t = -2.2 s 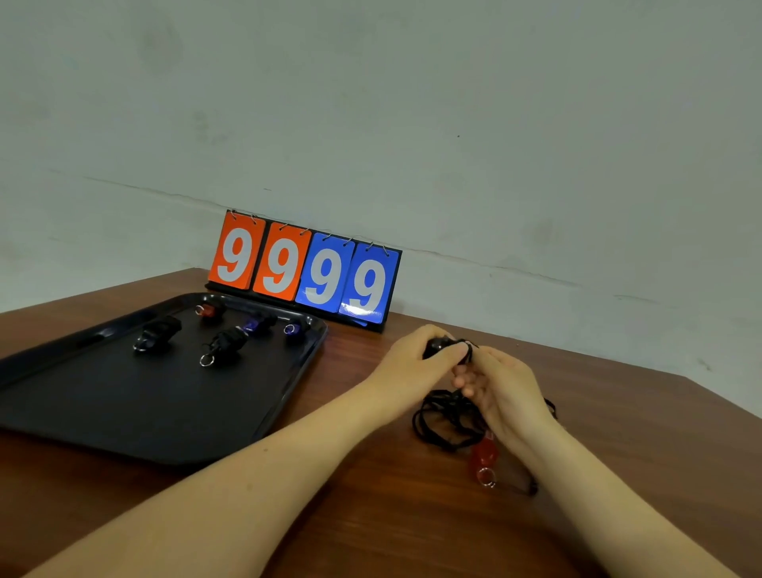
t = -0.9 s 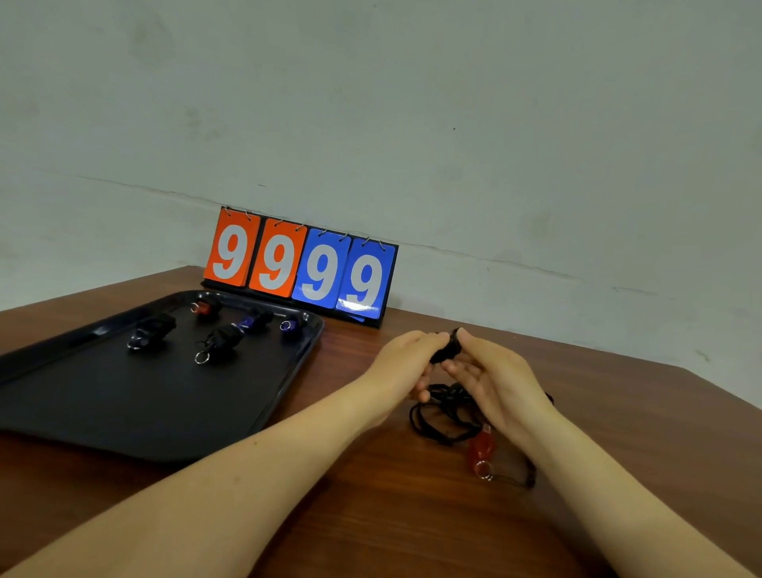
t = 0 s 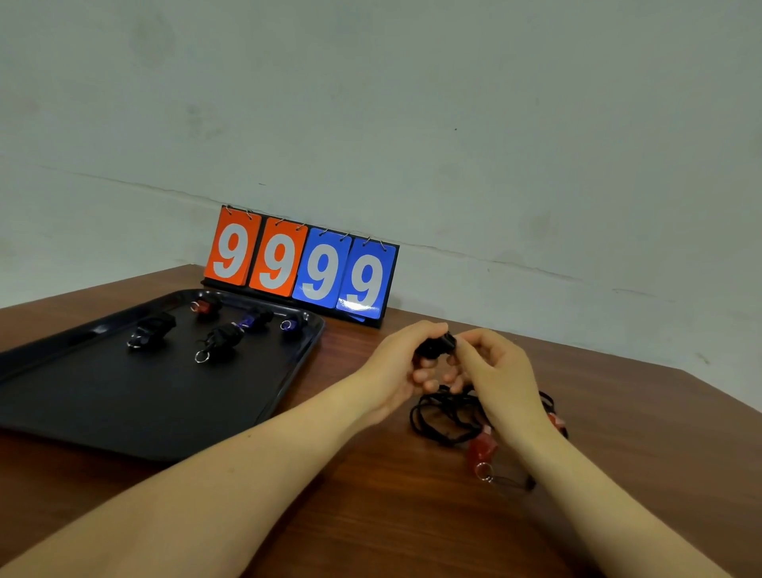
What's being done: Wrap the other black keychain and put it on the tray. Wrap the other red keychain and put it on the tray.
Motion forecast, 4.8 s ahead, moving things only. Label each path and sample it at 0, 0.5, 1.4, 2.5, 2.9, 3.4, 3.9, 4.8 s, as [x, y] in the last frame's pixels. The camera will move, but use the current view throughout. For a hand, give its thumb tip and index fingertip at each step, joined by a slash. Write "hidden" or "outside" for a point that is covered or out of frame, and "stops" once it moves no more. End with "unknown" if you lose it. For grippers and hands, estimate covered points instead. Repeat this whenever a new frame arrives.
black whistle keychain with cord: [436, 347] [433, 340] [449, 334] [455, 345] [432, 368] [372, 366] [272, 343] [270, 349]
left hand: [445, 326]/[447, 346] [438, 323]/[451, 342] [443, 325]/[453, 315] [419, 322]/[434, 333] [413, 307]/[422, 305] [153, 307]/[165, 311] outside/[40, 330] [113, 374]/[123, 351]
right hand: [453, 337]/[443, 348] [457, 338]/[439, 317] [461, 332]/[457, 308] [458, 341]/[457, 316] [428, 368]/[424, 353] [368, 348]/[371, 340] [269, 330]/[283, 327] [343, 434]/[329, 411]

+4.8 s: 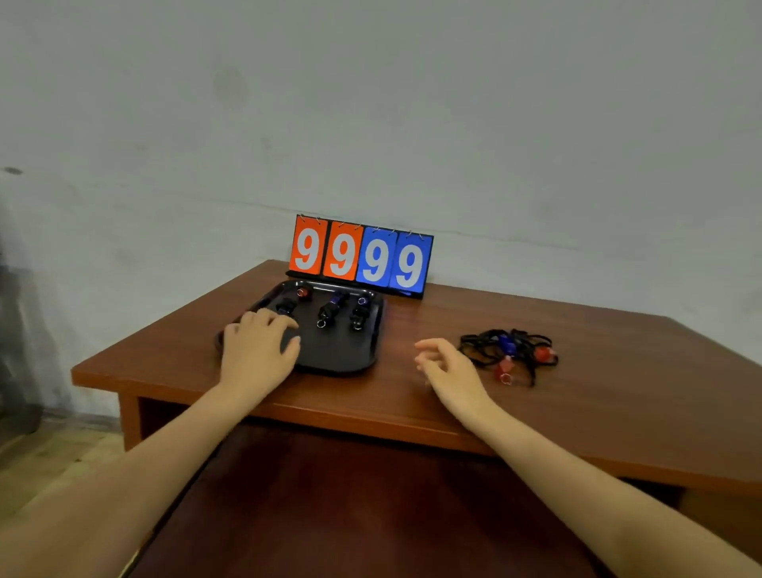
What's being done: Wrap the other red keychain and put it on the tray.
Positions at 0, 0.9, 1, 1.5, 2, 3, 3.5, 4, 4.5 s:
red whistle keychain with cord: [505, 369] [505, 369] [509, 370] [452, 328] [413, 352] [471, 338] [476, 342] [462, 323] [445, 340]
left hand: [299, 333]/[296, 322] [507, 379]/[510, 376] [510, 381]/[507, 378] [455, 317]/[458, 325] [391, 330]/[396, 325] [477, 330]/[484, 331] [484, 336]/[492, 337] [463, 321]/[469, 322] [444, 335]/[441, 359]
right hand: [424, 357]/[414, 346] [533, 386]/[526, 381] [529, 389]/[538, 394] [522, 391]/[531, 396] [612, 363]/[620, 380] [493, 362]/[490, 377] [484, 374]/[489, 350] [489, 349]/[490, 375] [536, 339]/[524, 358]

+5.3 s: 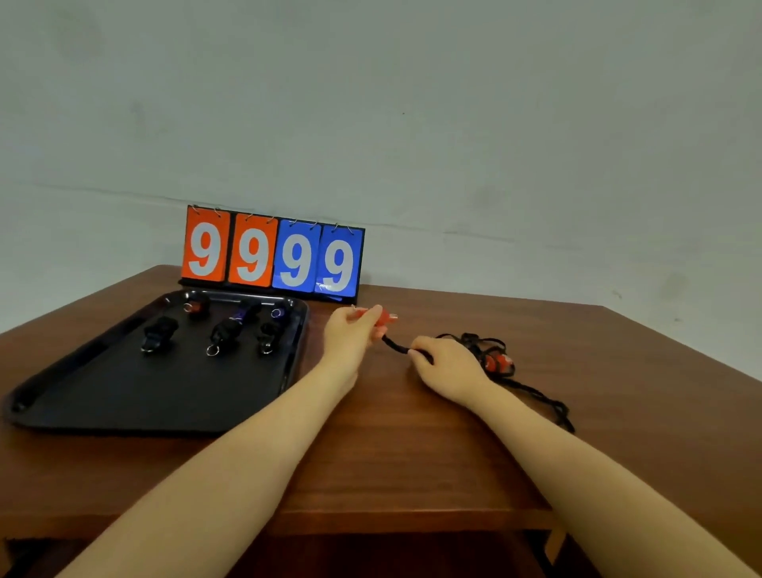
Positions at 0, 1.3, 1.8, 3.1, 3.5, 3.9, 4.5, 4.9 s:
red whistle keychain with cord: [380, 318] [416, 340] [417, 319] [422, 332] [420, 313] [398, 318] [423, 317] [406, 317]
left hand: [378, 308]/[372, 307] [410, 325]/[416, 319] [409, 312]/[417, 309] [413, 320]/[420, 312] [405, 310]/[411, 304] [389, 308]/[394, 300] [410, 314]/[418, 308] [393, 309]/[399, 301]
right hand: [409, 347]/[408, 357] [441, 310]/[430, 323] [413, 326]/[407, 346] [440, 305]/[431, 325] [416, 319]/[410, 339] [415, 322]/[406, 341] [429, 309]/[427, 333] [410, 328]/[402, 347]

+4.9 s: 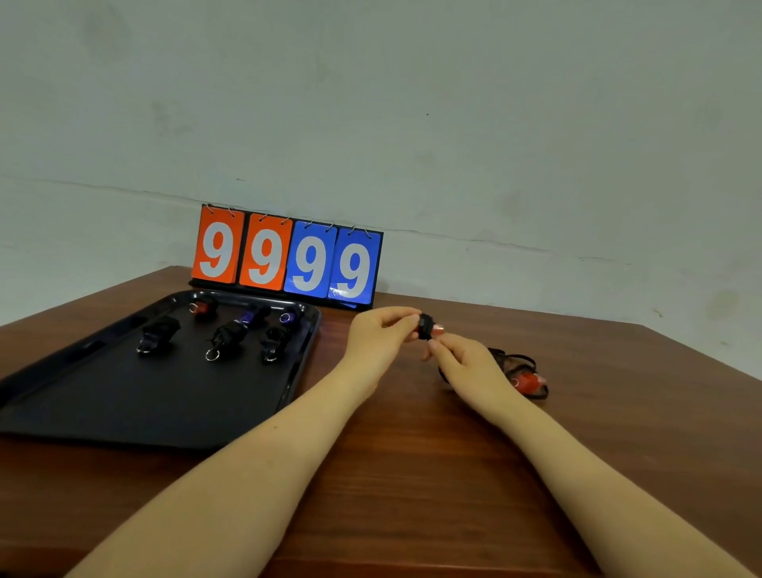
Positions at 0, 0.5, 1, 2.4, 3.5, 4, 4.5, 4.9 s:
red whistle keychain with cord: [426, 327] [444, 361] [438, 321] [421, 352] [408, 318] [420, 339] stops
left hand: [412, 317]/[418, 308] [438, 348]/[445, 341] [423, 316]/[431, 312] [414, 327]/[419, 333] [404, 301]/[419, 314] [418, 311]/[424, 330] [425, 317]/[430, 329] [433, 313]/[433, 328]
right hand: [430, 338]/[420, 360] [448, 324]/[456, 353] [438, 326]/[430, 352] [437, 338]/[426, 338] [435, 332]/[427, 332] [433, 331]/[430, 327] [435, 331]/[424, 333] [437, 326]/[419, 327]

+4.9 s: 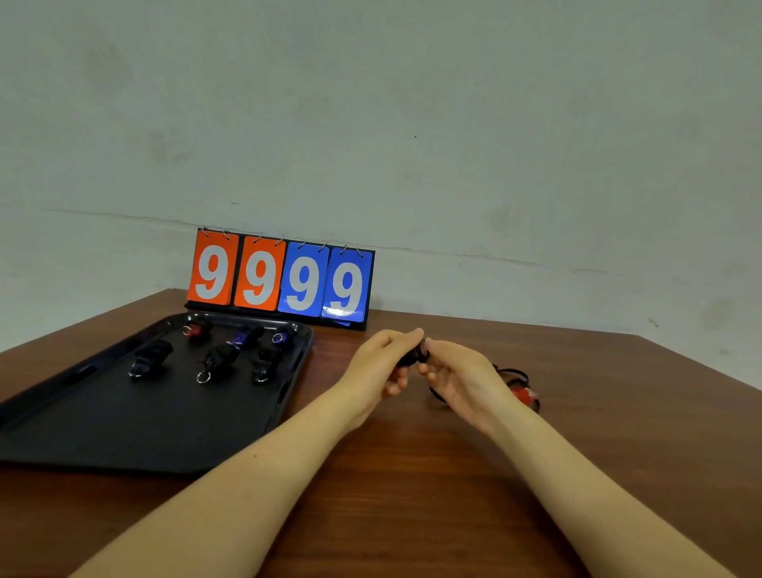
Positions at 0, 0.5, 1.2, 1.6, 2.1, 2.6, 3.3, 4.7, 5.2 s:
red whistle keychain with cord: [412, 355] [399, 349] [411, 353] [402, 350] [388, 342] [396, 350] [413, 369] [392, 347] [396, 348]
left hand: [420, 330]/[421, 345] [400, 332]/[407, 348] [429, 327]/[426, 363] [406, 328]/[414, 329] [393, 328]/[397, 340] [398, 336]/[411, 347] [411, 353]/[418, 360] [393, 330]/[401, 340] [398, 330]/[406, 341]
right hand: [424, 343]/[408, 344] [412, 345]/[404, 347] [436, 348]/[428, 349] [422, 345]/[413, 349] [420, 344]/[419, 354] [411, 358]/[412, 365] [423, 350]/[417, 355] [418, 345]/[406, 354] [417, 346]/[410, 343]

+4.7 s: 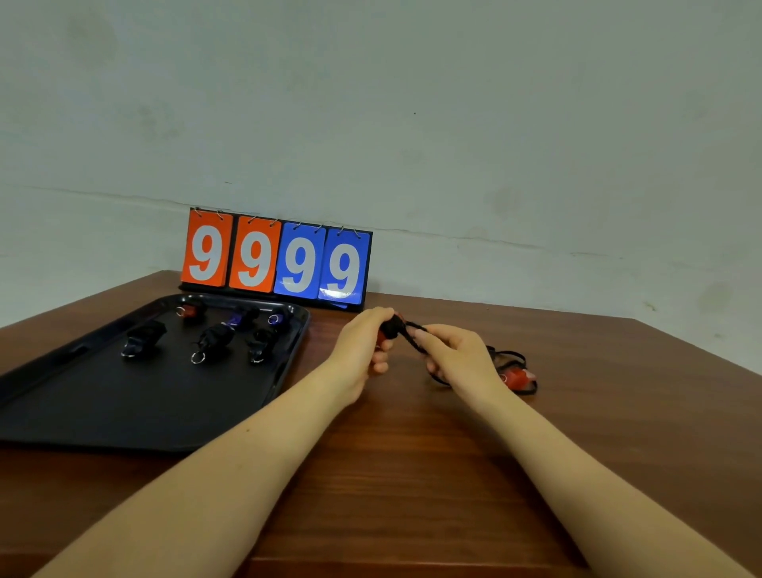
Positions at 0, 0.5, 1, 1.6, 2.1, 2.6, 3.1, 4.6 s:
red whistle keychain with cord: [389, 328] [394, 329] [414, 343] [401, 331] [401, 337] [407, 336] [393, 324] [409, 351]
left hand: [391, 310]/[399, 321] [396, 310]/[404, 323] [401, 320]/[410, 334] [401, 312]/[408, 321] [410, 320]/[423, 335] [399, 308]/[416, 328] [388, 298]/[410, 322] [409, 336]/[416, 351]
right hand: [417, 326]/[404, 335] [415, 327]/[408, 324] [422, 328]/[409, 329] [412, 333]/[398, 331] [422, 336]/[416, 334] [418, 338]/[408, 340] [427, 336]/[424, 331] [426, 335]/[420, 336]

